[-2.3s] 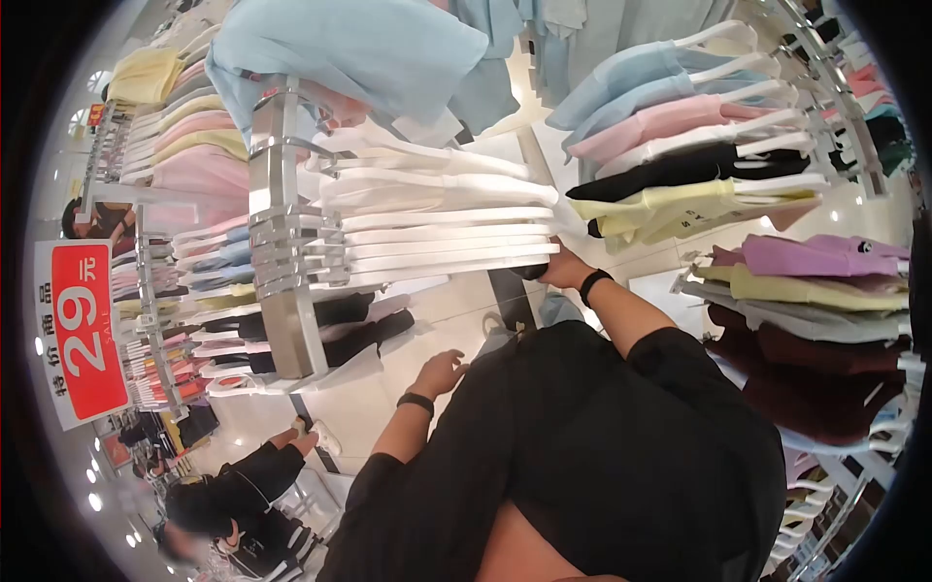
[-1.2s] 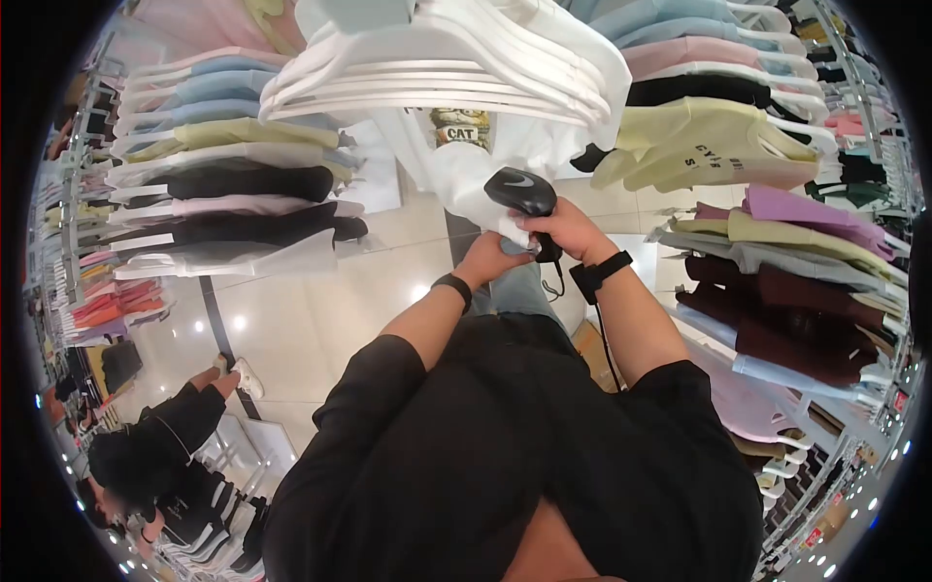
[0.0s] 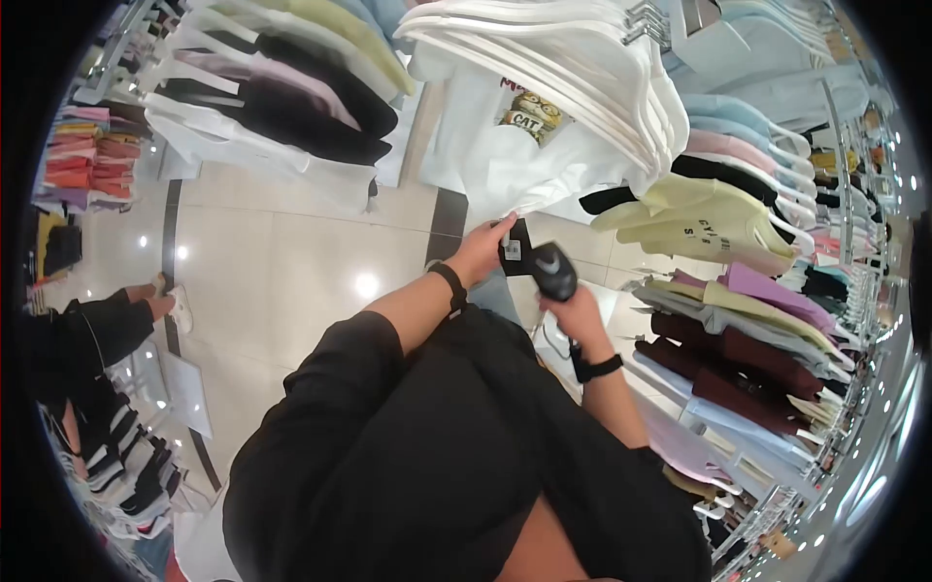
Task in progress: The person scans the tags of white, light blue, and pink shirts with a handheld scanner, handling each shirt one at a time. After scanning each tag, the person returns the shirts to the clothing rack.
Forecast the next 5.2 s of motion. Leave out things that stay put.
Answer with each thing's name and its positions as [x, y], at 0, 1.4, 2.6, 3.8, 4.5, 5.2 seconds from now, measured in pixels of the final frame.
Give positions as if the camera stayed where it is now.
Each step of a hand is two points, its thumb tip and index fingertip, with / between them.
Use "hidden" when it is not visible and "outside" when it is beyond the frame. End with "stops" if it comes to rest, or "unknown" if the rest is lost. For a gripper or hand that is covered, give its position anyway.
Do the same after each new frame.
black handheld barcode scanner: [552, 272] [547, 310] hidden hidden hidden hidden
white T-shirt with cat print: [517, 145] [523, 145] [512, 124] stops
light blue printed T-shirt: outside outside outside outside [791, 24] [890, 256]
left hand: [513, 214]/[522, 225] [482, 259]/[473, 242] [407, 232]/[402, 231] [373, 252]/[374, 254] [365, 254]/[357, 248] [482, 186]/[481, 148]
right hand: [539, 299]/[547, 298] [540, 335]/[550, 318] unknown

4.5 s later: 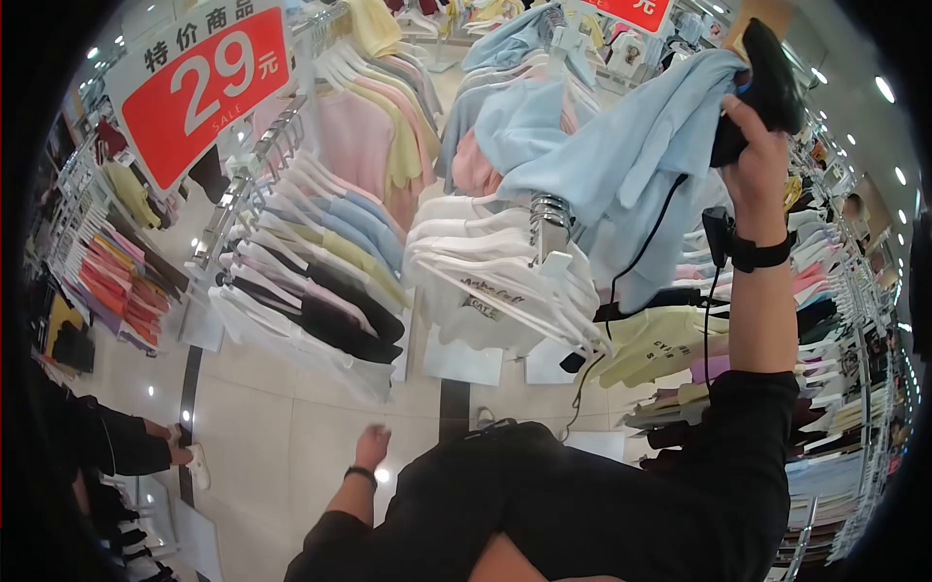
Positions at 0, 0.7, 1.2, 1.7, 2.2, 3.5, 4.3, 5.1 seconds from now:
black handheld barcode scanner: [769, 81] [907, 283] [872, 391] [798, 462] [759, 457] [662, 469] [607, 401] [624, 407]
light blue printed T-shirt: [641, 167] [770, 273] [733, 399] [597, 463] [615, 488] [557, 435] [503, 424] [491, 410]
left hand: [389, 432]/[381, 428] [468, 369]/[463, 346] [503, 397]/[506, 367] [483, 393]/[480, 368] [568, 463]/[576, 437] [516, 410]/[509, 404] [457, 397]/[459, 383] [486, 398]/[524, 400]
right hand: [730, 99]/[742, 66] [869, 246]/[907, 256] [842, 406]/[847, 354] [750, 479]/[738, 476] [741, 474]/[721, 477] [663, 485]/[630, 458] [599, 443]/[581, 394] [609, 432]/[590, 391]

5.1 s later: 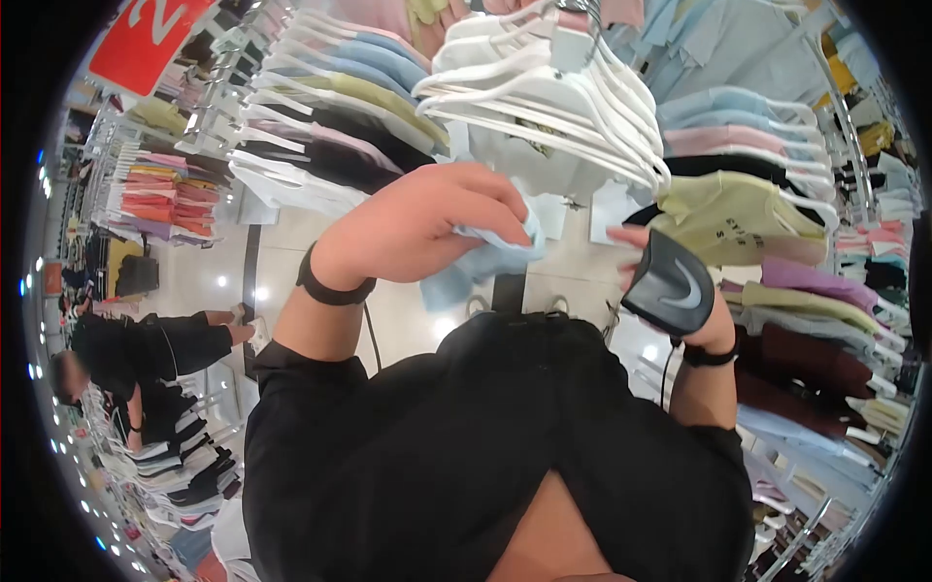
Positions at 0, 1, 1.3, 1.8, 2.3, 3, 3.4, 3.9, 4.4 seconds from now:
black handheld barcode scanner: [670, 285] [645, 299] [639, 303] [616, 297] [643, 247] [623, 300] [606, 317] [680, 202] [614, 178]
light blue printed T-shirt: [488, 255] [528, 304] [528, 302] [512, 273] [515, 252] [531, 241] [529, 256] [543, 264] [512, 255]
left hand: [470, 235]/[516, 242] [483, 315]/[481, 293] [480, 295]/[486, 277] [469, 238]/[482, 230] [457, 192]/[463, 181] [456, 215]/[463, 204] [483, 212]/[489, 207] [474, 239]/[481, 232] [454, 251]/[460, 241]
right hand: [644, 315]/[627, 250] [625, 339]/[619, 272] [624, 341]/[615, 277] [610, 335]/[603, 277] [639, 294]/[642, 233] [623, 330]/[616, 279] [612, 347]/[598, 309] [668, 239]/[688, 176] [624, 201]/[629, 169]

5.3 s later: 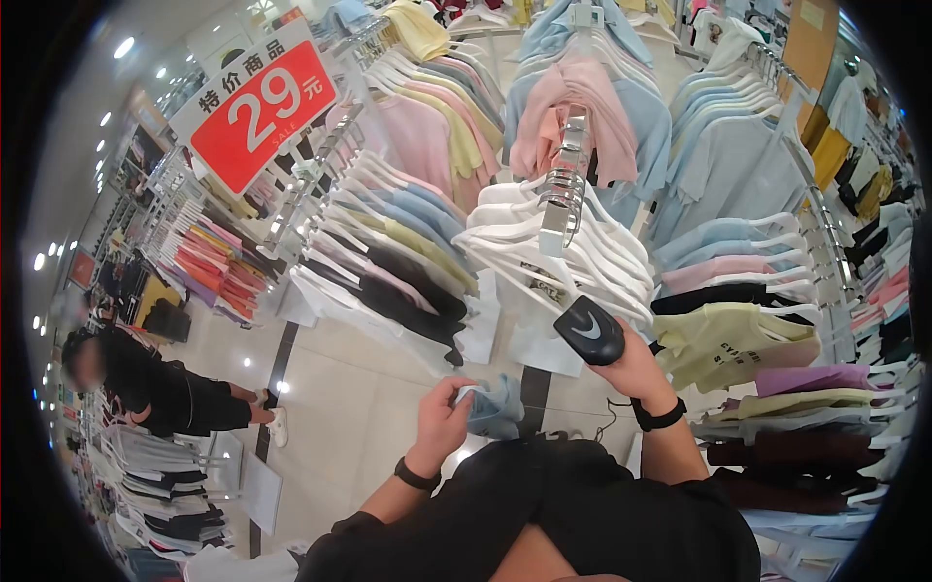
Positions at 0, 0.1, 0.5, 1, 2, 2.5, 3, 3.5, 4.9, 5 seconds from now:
black handheld barcode scanner: [590, 330] [598, 325] [633, 332] [666, 414] [628, 427] [595, 374] [608, 382] [635, 396] [596, 388] [601, 388]
light blue printed T-shirt: [495, 406] [493, 406] [482, 398] [446, 370] [543, 392] [537, 412] [531, 403] [518, 407] stops
white hanger with metal hook: [536, 268] [537, 269] [549, 273] [569, 360] [523, 386] [525, 404] [503, 391] [499, 392] [523, 391] [526, 389]
left hand: [471, 393]/[474, 385] [472, 393]/[475, 386] [454, 370]/[455, 362] [422, 316]/[422, 313] [487, 376]/[504, 358] [496, 385]/[526, 368] [468, 395]/[474, 382] [465, 396]/[471, 382] [488, 400]/[490, 388] [489, 398]/[490, 386]
right hand: [591, 363]/[589, 331] [594, 356]/[599, 323] [612, 357]/[635, 320] [637, 429]/[655, 395] [609, 442]/[613, 402] [587, 413]/[594, 378] [605, 418]/[605, 406] [615, 425]/[625, 400] [569, 419]/[569, 393] [571, 418]/[571, 392]

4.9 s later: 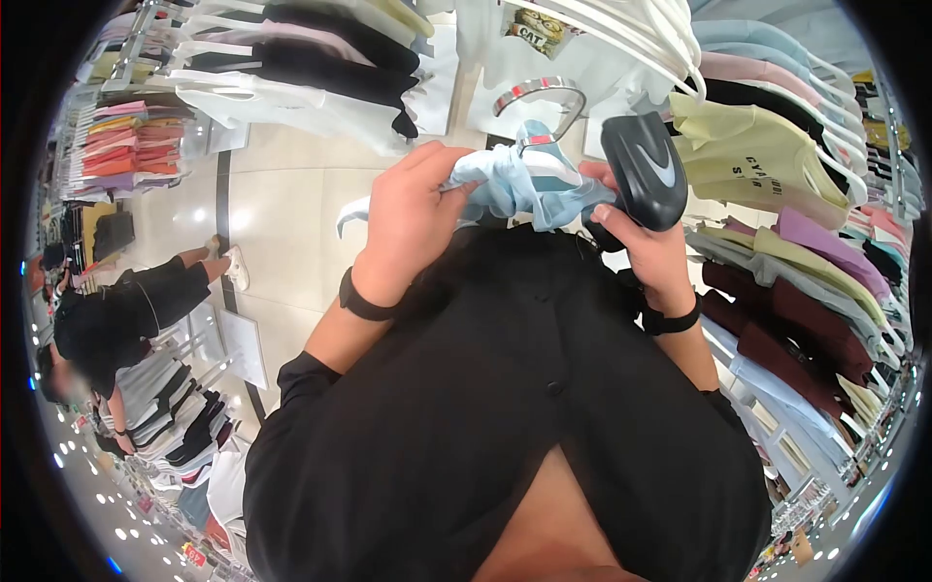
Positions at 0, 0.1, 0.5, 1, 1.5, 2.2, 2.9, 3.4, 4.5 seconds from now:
black handheld barcode scanner: [644, 172] [650, 173] [621, 136] [682, 114] [723, 133] [758, 178] [696, 207] [694, 207] [731, 245]
light blue printed T-shirt: [524, 185] [525, 183] [528, 169] [549, 154] [565, 159] [577, 162] [566, 139] [569, 153] [611, 151]
white hanger with metal hook: [524, 164] [528, 161] [547, 160] [574, 130] [614, 121] [575, 96] [586, 78] [598, 95] [680, 151]
left hand: [471, 180]/[473, 160] [472, 177]/[474, 156] [492, 174]/[502, 148] [480, 155]/[482, 103] [485, 131]/[488, 106] [476, 115]/[472, 98] [498, 97]/[489, 66] [510, 100]/[511, 62] [496, 115]/[499, 55]
right hand: [601, 213]/[601, 172] [601, 211]/[604, 171] [576, 183]/[582, 159] [622, 148]/[637, 130] [664, 151]/[672, 139] [705, 207]/[724, 145] [683, 229]/[694, 177] [685, 229]/[692, 180] [713, 262]/[733, 218]

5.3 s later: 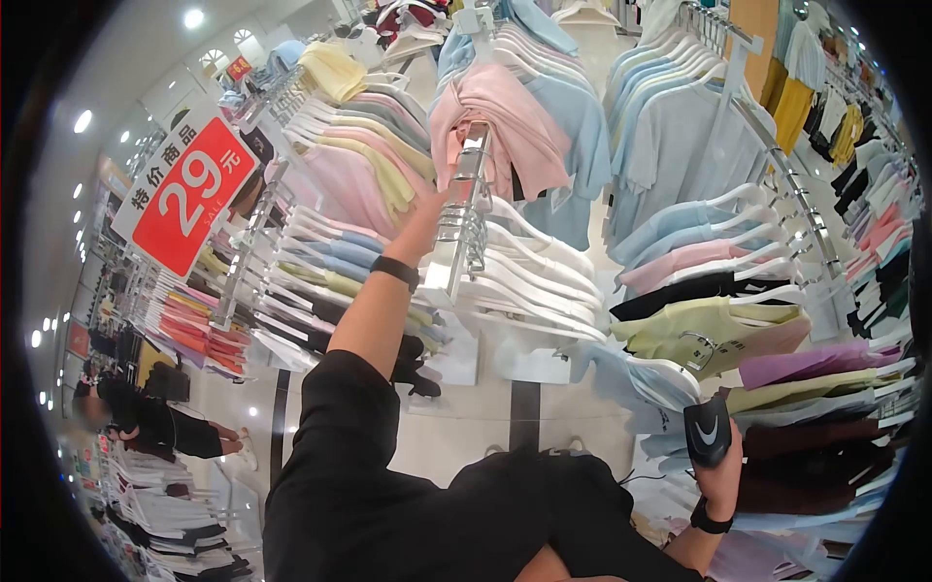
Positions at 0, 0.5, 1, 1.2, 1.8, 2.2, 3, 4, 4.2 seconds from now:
black handheld barcode scanner: [708, 432] [718, 400] [704, 390] [682, 386] [599, 240] [547, 217] [640, 368] [649, 404] [650, 404]
light blue printed T-shirt: [641, 393] [648, 383] [642, 383] [630, 384] [564, 272] [523, 228] [561, 224] stops
white hanger with metal hook: [667, 374] [679, 340] [662, 338] [641, 341] [531, 203] [477, 202] [512, 195] stops
left hand: [457, 195]/[477, 193] [444, 197]/[468, 201] [450, 242]/[460, 223] [449, 247]/[460, 225] [449, 239]/[467, 224] [458, 240]/[466, 220] [468, 195]/[474, 188] [447, 197]/[471, 196] [438, 207]/[449, 201]
right hand: [694, 451]/[717, 417] [704, 424]/[722, 391] [694, 416]/[705, 388] [674, 412]/[684, 384] [600, 284]/[605, 255] [556, 252]/[556, 227] [620, 396]/[632, 356] [627, 431]/[639, 406] [626, 428]/[638, 404]

